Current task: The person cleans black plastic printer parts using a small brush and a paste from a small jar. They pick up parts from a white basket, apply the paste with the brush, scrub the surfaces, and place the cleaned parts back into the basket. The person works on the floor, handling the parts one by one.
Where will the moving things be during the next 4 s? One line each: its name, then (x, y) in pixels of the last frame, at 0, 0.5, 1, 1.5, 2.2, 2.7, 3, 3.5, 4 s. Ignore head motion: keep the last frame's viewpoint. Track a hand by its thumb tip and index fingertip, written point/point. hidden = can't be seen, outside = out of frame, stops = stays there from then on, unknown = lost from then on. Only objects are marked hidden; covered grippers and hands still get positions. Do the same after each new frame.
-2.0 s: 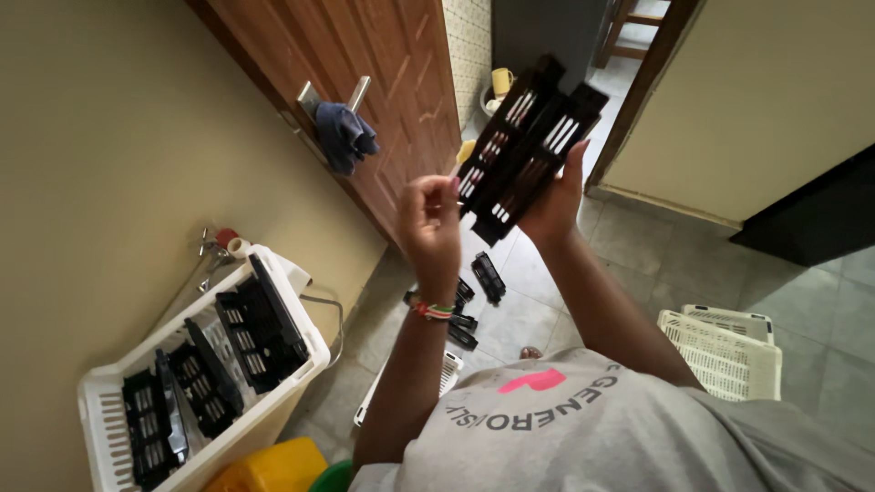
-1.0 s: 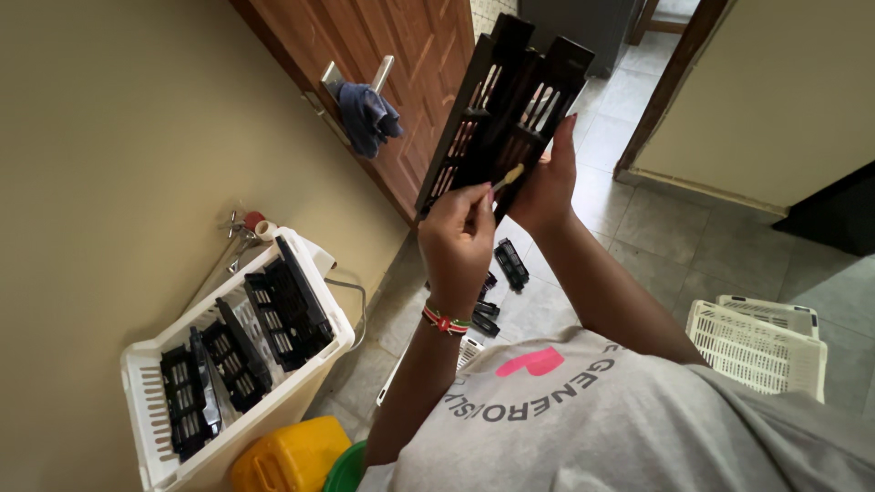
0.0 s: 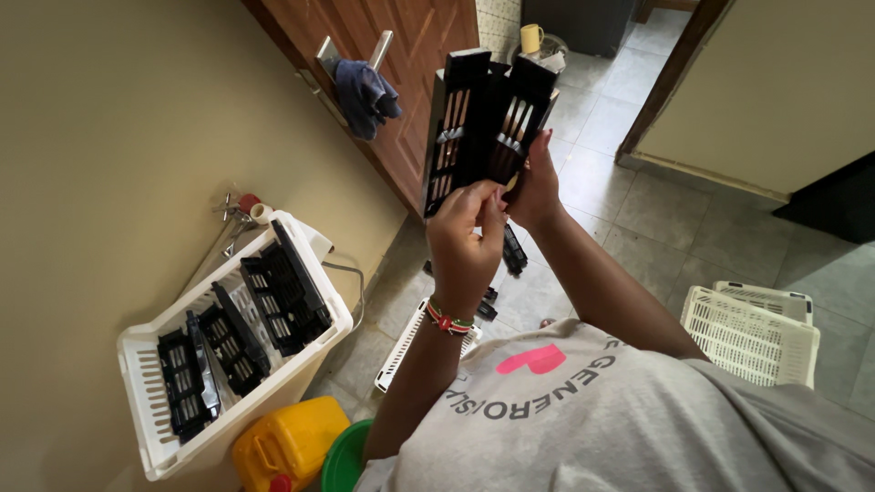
black slotted hinged plastic part: (488, 130) (485, 128) (484, 129) (481, 132) (500, 150) (468, 181) (464, 183) (449, 167) (428, 166)
small pale applicator brush: (509, 184) (506, 186) (501, 188) (507, 187) (499, 190) (442, 181) (438, 172) (471, 169) (476, 163)
left hand: (493, 195)/(498, 185) (492, 199)/(496, 188) (487, 200)/(490, 191) (494, 203)/(495, 191) (485, 209)/(486, 197) (415, 192)/(422, 184) (418, 191)/(421, 183) (452, 188)/(451, 182) (457, 180)/(455, 174)
right hand: (550, 128)/(484, 131) (548, 128)/(491, 120) (544, 129)/(486, 125) (546, 132)/(483, 128) (568, 131)/(493, 127) (521, 121)/(453, 138) (484, 158)/(451, 160) (485, 155)/(461, 161) (527, 141)/(438, 169)

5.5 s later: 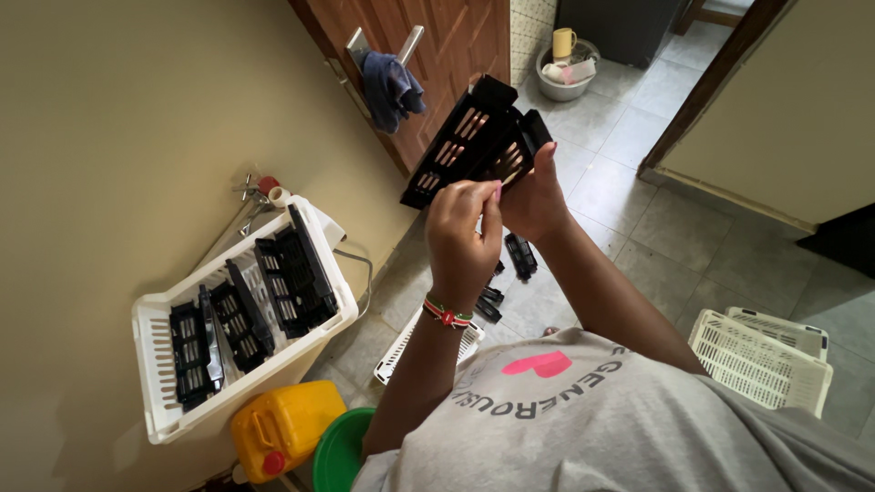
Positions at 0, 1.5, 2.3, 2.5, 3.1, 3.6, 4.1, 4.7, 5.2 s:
black slotted hinged plastic part: (476, 145) (472, 152) (484, 165) (497, 169) (492, 181) (494, 185) (476, 185) (462, 164) (525, 114)
small pale applicator brush: (507, 179) (499, 190) (489, 194) (471, 198) (530, 196) (533, 199) (425, 195) (424, 174) (491, 201)
left hand: (496, 191)/(497, 184) (484, 198)/(483, 191) (468, 200)/(471, 196) (447, 204)/(450, 199) (514, 204)/(514, 193) (516, 212)/(519, 196) (398, 205)/(400, 199) (404, 189)/(406, 183) (471, 208)/(472, 197)
right hand: (556, 142)/(481, 136) (557, 160)/(476, 136) (593, 160)/(494, 143) (599, 151)/(495, 135) (613, 168)/(481, 139) (612, 174)/(480, 148) (567, 125)/(473, 151) (516, 138)/(449, 162) (591, 122)/(513, 114)

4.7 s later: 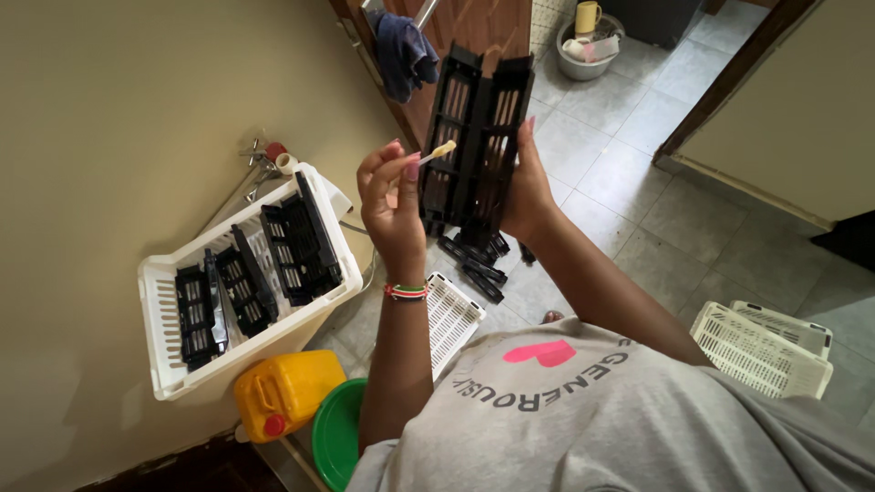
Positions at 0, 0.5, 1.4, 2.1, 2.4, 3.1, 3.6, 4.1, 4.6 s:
black slotted hinged plastic part: (476, 144) (546, 92) (545, 89) (545, 94) (547, 92) (550, 95) (557, 98) (573, 99) (575, 99)
small pale applicator brush: (436, 153) (506, 185) (517, 191) (514, 198) (509, 193) (514, 195) (517, 196) (523, 196) (527, 200)
left hand: (414, 168)/(417, 161) (485, 191)/(486, 180) (505, 201)/(507, 194) (502, 205)/(502, 199) (494, 199)/(497, 193) (498, 202)/(500, 198) (494, 205)/(497, 197) (504, 207)/(504, 199) (509, 214)/(512, 201)
right hand: (534, 118)/(461, 141) (616, 105)/(534, 92) (606, 107)/(541, 111) (602, 118)/(540, 119) (607, 117)/(540, 111) (610, 115)/(544, 117) (619, 119)/(547, 113) (632, 125)/(550, 118) (645, 121)/(547, 74)

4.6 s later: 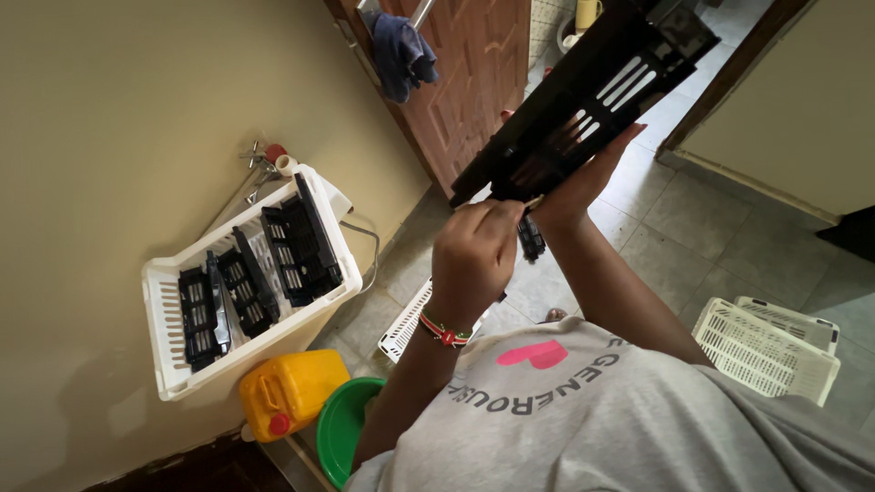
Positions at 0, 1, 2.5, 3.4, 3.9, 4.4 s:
black slotted hinged plastic part: (581, 102) (519, 117) (491, 125) (495, 129) (490, 125) (480, 130)
small pale applicator brush: (530, 205) (419, 148) (449, 134) (481, 192) (475, 189) (469, 197)
left hand: (512, 218)/(515, 206) (406, 178)/(403, 164) (431, 158)/(432, 149) (460, 204)/(462, 195) (453, 200)/(453, 191) (452, 200)/(455, 197)
right hand: (651, 126)/(552, 77) (578, 104)/(517, 119) (533, 123)/(478, 116) (529, 128)/(500, 125) (528, 126)/(495, 129) (512, 130)/(476, 129)

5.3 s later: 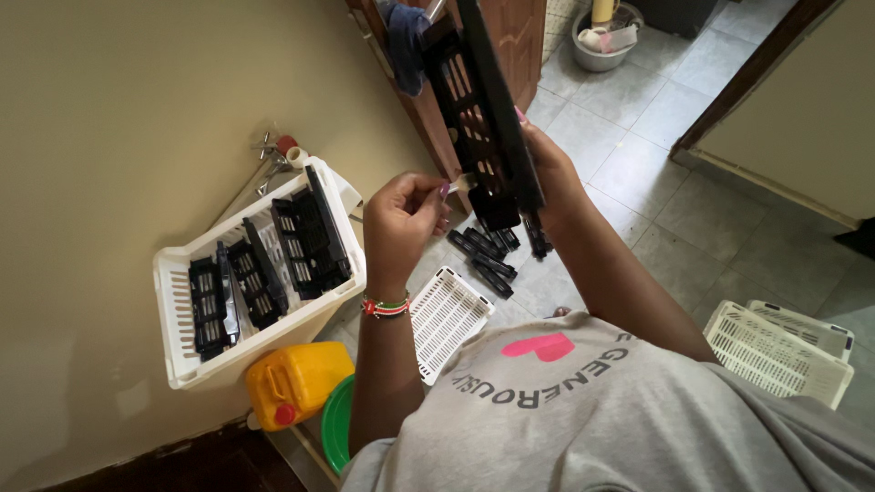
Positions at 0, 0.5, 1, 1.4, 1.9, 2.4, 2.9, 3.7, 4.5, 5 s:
black slotted hinged plastic part: (481, 116) (479, 115) (486, 115) (482, 118) (478, 120) (478, 120) (477, 123) (493, 128) (478, 138) (384, 170)
small pale applicator brush: (459, 184) (460, 181) (459, 182) (463, 178) (463, 187) (457, 185) (459, 188) (378, 142) (361, 155) (321, 213)
left hand: (444, 187)/(446, 186) (446, 187)/(444, 188) (443, 189)/(442, 191) (446, 188)/(446, 181) (441, 199)/(446, 187) (442, 195)/(444, 187) (441, 195)/(446, 186) (364, 167)/(360, 157) (349, 182)/(349, 181) (334, 230)/(339, 229)
right hand: (517, 120)/(479, 106) (517, 125)/(484, 106) (520, 118)/(477, 113) (519, 120)/(483, 112) (515, 123)/(483, 110) (511, 123)/(480, 116) (510, 126)/(476, 119) (521, 122)/(467, 120) (502, 145)/(453, 137) (408, 171)/(387, 184)

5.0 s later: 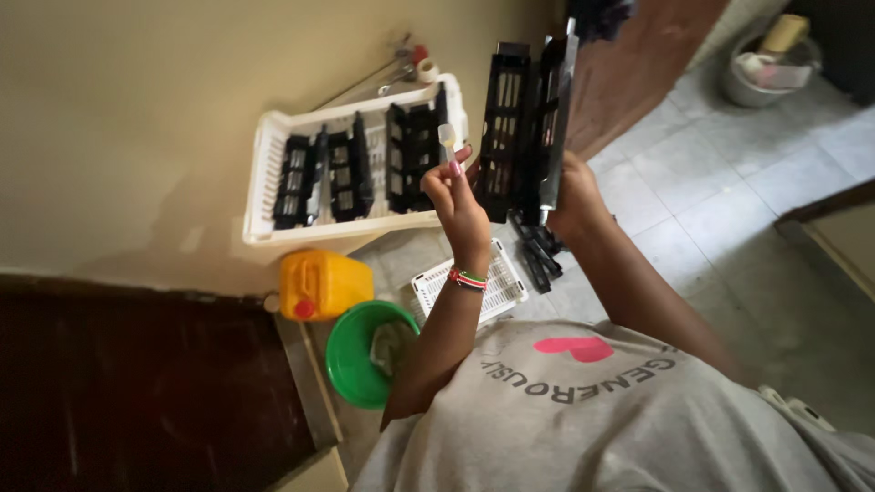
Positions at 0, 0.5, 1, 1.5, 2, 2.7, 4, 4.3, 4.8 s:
black slotted hinged plastic part: (526, 130) (429, 145) (421, 145) stops
small pale applicator brush: (448, 145) (350, 158) (343, 155) (354, 139) (390, 118) (608, 175) (401, 41) (404, 27) (407, 16)
small white paste jar: (427, 71) (427, 71) (427, 71) (427, 71) (427, 71) (427, 71) (427, 71) (427, 71) (453, 30)
left hand: (453, 167)/(457, 169) (354, 173)/(358, 180) (345, 167)/(348, 174) (353, 152)/(355, 159) (382, 137)/(375, 145) (589, 179)/(585, 174) (386, 45)/(384, 46) (395, 31)/(392, 30) (396, 30)/(390, 21)
right hand: (548, 141)/(520, 144) (467, 138)/(453, 146) (475, 159)/(482, 157) (479, 172)/(482, 163) (579, 146)/(569, 139) (712, 173)/(683, 164) (491, 89)/(483, 88) (466, 73)/(468, 61) (451, 55)/(465, 29)

